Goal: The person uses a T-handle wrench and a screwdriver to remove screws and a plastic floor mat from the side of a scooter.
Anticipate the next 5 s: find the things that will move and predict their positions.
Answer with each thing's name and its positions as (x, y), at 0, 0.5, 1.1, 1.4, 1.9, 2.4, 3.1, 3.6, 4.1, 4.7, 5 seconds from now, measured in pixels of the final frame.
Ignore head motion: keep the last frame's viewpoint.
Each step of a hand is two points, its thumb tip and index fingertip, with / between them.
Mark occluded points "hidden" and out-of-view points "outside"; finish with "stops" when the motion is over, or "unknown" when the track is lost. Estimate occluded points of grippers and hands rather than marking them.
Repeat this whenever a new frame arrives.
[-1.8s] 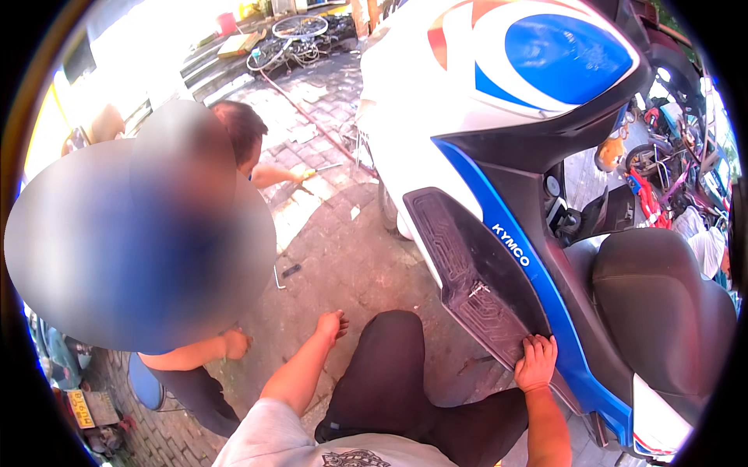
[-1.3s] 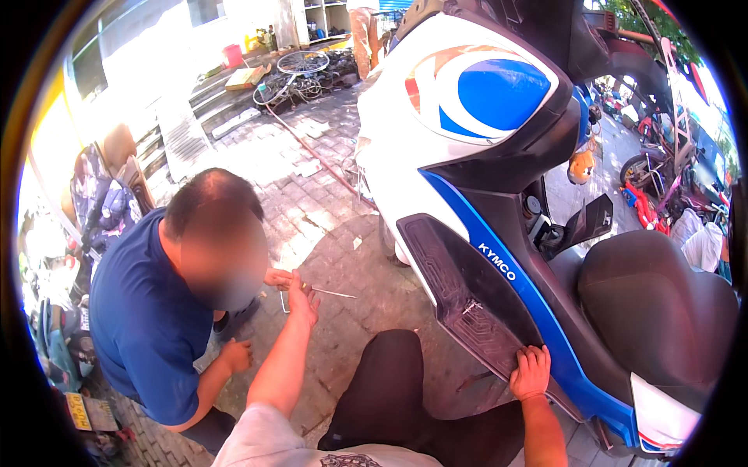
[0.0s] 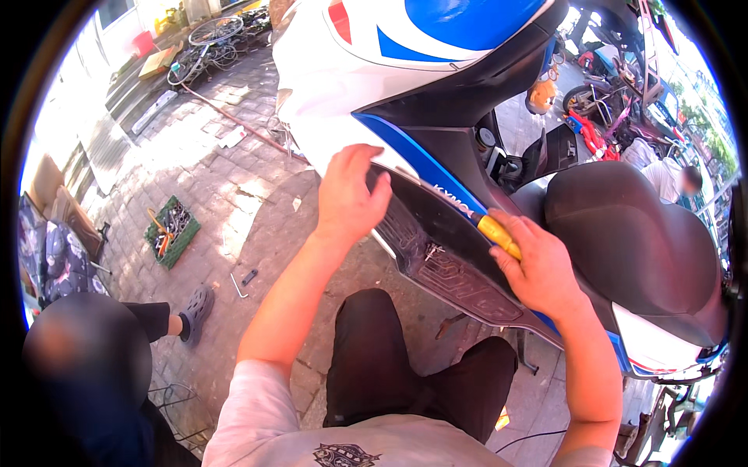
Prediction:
yellow-handled flathead screwdriver: (470, 215) (457, 194) (460, 168) (459, 156) (462, 140) (456, 129) (450, 217) (463, 209) (465, 201) (449, 205) (457, 192)
left hand: (388, 183)/(385, 157) (385, 147)/(370, 118) (389, 135)/(381, 121) (387, 134)/(379, 123) (388, 136)/(378, 119) (389, 138)/(382, 118) (375, 139)/(382, 124) (377, 143)/(385, 132) (378, 138)/(384, 133) stops
right hand: (492, 256)/(491, 210) (472, 217)/(475, 191) (482, 167)/(477, 158) (490, 155)/(485, 143) (494, 137)/(489, 122) (502, 137)/(486, 110) (471, 248)/(471, 213) (483, 232)/(475, 200) (489, 224)/(481, 192) (466, 236)/(462, 198) (486, 214)/(473, 184)

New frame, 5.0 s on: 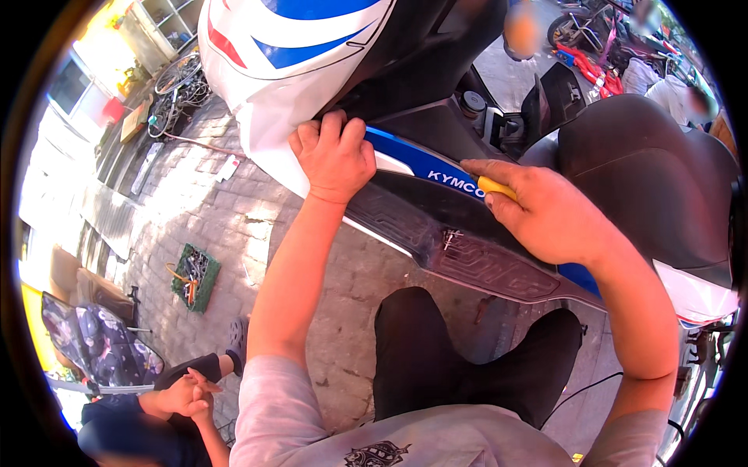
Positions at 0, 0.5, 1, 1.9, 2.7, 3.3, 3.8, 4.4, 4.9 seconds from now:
yellow-handled flathead screwdriver: (460, 172) (444, 186) (467, 143) (522, 273) (503, 229) (410, 114) (399, 102) (408, 121) (472, 189)
left hand: (357, 138)/(359, 133) (358, 139)/(359, 135) (348, 138)/(349, 127) (365, 118)/(338, 112) (361, 157)/(347, 145) (368, 160)/(363, 159) (357, 149)/(337, 136) (342, 145)/(331, 117) (364, 148)/(362, 117)
right hand: (493, 203)/(471, 169) (472, 221)/(455, 181) (507, 171)/(496, 143) (531, 295)/(538, 295) (522, 262)/(520, 237) (454, 130)/(426, 106) (440, 109)/(416, 94) (445, 138)/(416, 116) (502, 227)/(485, 188)

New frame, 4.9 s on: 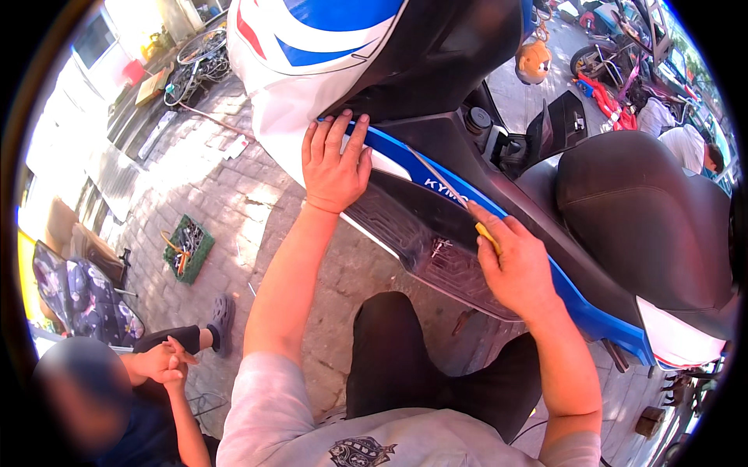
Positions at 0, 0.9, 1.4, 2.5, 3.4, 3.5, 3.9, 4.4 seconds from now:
yellow-handled flathead screwdriver: (460, 201) (448, 178) (433, 201) (427, 192) (473, 316) (469, 315) (393, 328) (392, 336)
left hand: (365, 149)/(367, 119) (375, 138)/(367, 124) (379, 127)/(368, 123) (371, 126)/(356, 129) (367, 165)/(355, 141) (386, 204)/(377, 179) (385, 281)/(386, 309) (389, 287)/(391, 313)
right hand: (484, 240)/(473, 201) (479, 224)/(459, 183) (442, 248)/(441, 203) (441, 236)/(436, 190) (475, 345)/(480, 325) (471, 344)/(477, 324) (461, 347)/(468, 328) (519, 300)/(507, 282)

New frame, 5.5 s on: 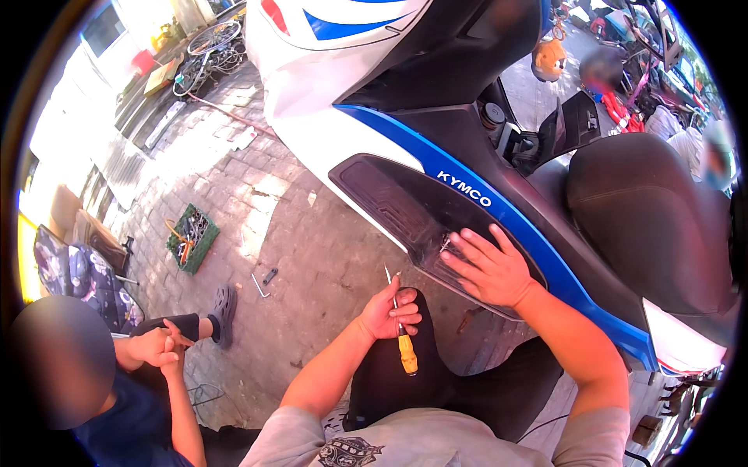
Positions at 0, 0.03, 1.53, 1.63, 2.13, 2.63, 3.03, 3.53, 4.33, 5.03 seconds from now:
yellow-handled flathead screwdriver: (400, 323) (399, 323) (429, 100) (425, 104) (435, 132) (506, 113) (486, 80) (501, 102) (490, 134) (503, 188)
left hand: (397, 276)/(401, 304) (398, 277)/(403, 304) (371, 134)/(356, 108) (373, 132)/(358, 104) (359, 134)/(361, 102) (361, 137)/(361, 103) (383, 139)/(380, 107) (410, 134)/(412, 108) (400, 131)/(406, 115) (393, 129)/(400, 112)
right hand: (479, 275)/(462, 247) (471, 271)/(453, 243) (472, 103)/(450, 87) (455, 110)/(447, 98) (466, 155)/(461, 129) (554, 135)/(533, 105) (527, 78)/(515, 63) (557, 113)/(529, 85) (528, 170)/(519, 138) (526, 218)/(532, 196)

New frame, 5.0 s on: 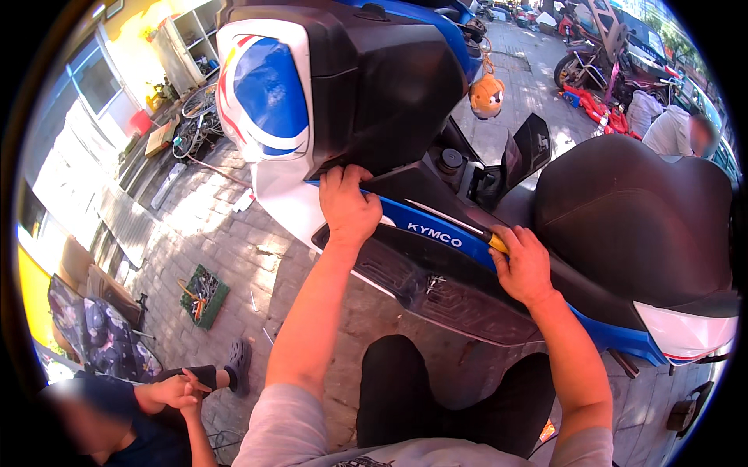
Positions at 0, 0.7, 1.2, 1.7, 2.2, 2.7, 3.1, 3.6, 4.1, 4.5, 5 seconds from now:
yellow-handled flathead screwdriver: (467, 228) (435, 177) (422, 165) (396, 225) (378, 203) (380, 176) (395, 192) (395, 201) (447, 285) stops
left hand: (361, 192)/(364, 176) (363, 191)/(361, 179) (361, 186)/(363, 179) (367, 182)/(372, 179) (378, 178)/(374, 171) (383, 184)/(377, 173) (388, 191)/(376, 173) (384, 195)/(374, 177) (381, 206)/(372, 173) (387, 213)/(380, 183) (388, 216)/(382, 184)
right hand: (494, 251)/(496, 229) (448, 206)/(451, 181) (430, 190)/(428, 159) (429, 204)/(398, 171) (405, 195)/(386, 162) (397, 184)/(388, 155) (412, 192)/(390, 168) (410, 197)/(384, 175) (464, 266)/(452, 256) stops

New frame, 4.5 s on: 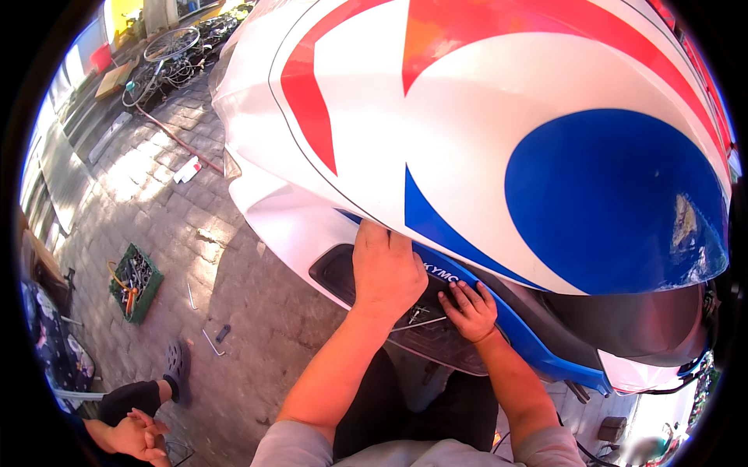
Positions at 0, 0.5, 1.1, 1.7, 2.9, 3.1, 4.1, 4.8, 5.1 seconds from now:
yellow-handled flathead screwdriver: (439, 320) (439, 319) (525, 233) (517, 187) hidden hidden hidden (504, 243) (496, 240)
left hand: (407, 251)/(410, 216) (405, 252)/(408, 215) (397, 240)/(404, 209) (398, 239)/(401, 204) (382, 309)/(392, 292) (388, 316)/(395, 308) (401, 276)/(404, 262) (409, 282)/(407, 273) (402, 273)/(400, 267)
right hand: (452, 303)/(443, 297) (454, 304)/(444, 297) (552, 253)/(559, 227) (573, 187)/(555, 179) (549, 295)/(528, 248) (558, 318)/(542, 274) (544, 312)/(534, 269) (559, 278)/(536, 242) (538, 271)/(524, 233)

